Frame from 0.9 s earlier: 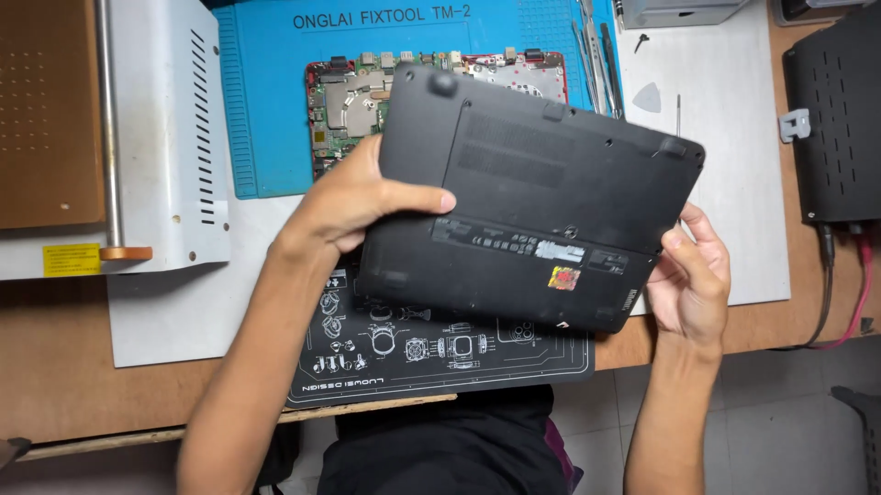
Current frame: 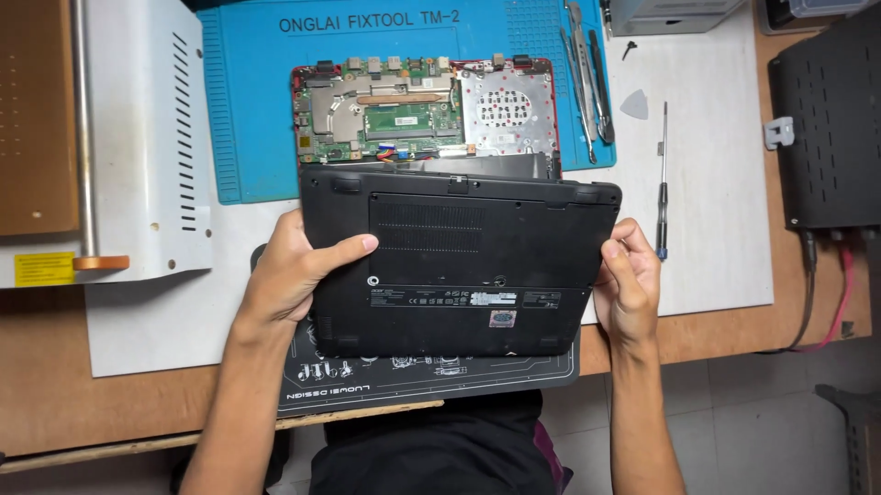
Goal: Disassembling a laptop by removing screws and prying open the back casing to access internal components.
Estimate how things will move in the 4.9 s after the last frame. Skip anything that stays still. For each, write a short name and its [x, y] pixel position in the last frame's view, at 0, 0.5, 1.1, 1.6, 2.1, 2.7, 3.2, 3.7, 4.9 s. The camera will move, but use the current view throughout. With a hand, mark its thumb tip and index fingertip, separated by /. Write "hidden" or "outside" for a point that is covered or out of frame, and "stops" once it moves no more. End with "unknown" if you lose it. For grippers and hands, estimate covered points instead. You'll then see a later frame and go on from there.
black laptop bottom cover: [457, 264] [456, 273] [455, 281] [458, 281] [461, 282] [461, 281] [455, 285] [449, 285] [456, 281]
left hand: [381, 239]/[371, 214] [386, 246]/[372, 231] [389, 249]/[379, 233] [392, 255]/[382, 234] [390, 253]/[382, 226] [391, 255]/[385, 228] [388, 262]/[379, 204] [393, 261]/[386, 229] [393, 261]/[395, 219]
right hand: [610, 244]/[603, 247] [620, 236]/[605, 240] [618, 236]/[605, 245] [614, 220]/[608, 227] [615, 217]/[606, 214] [602, 214]/[601, 203] [487, 240]/[482, 199] [415, 234]/[431, 234] [465, 230]/[473, 229]

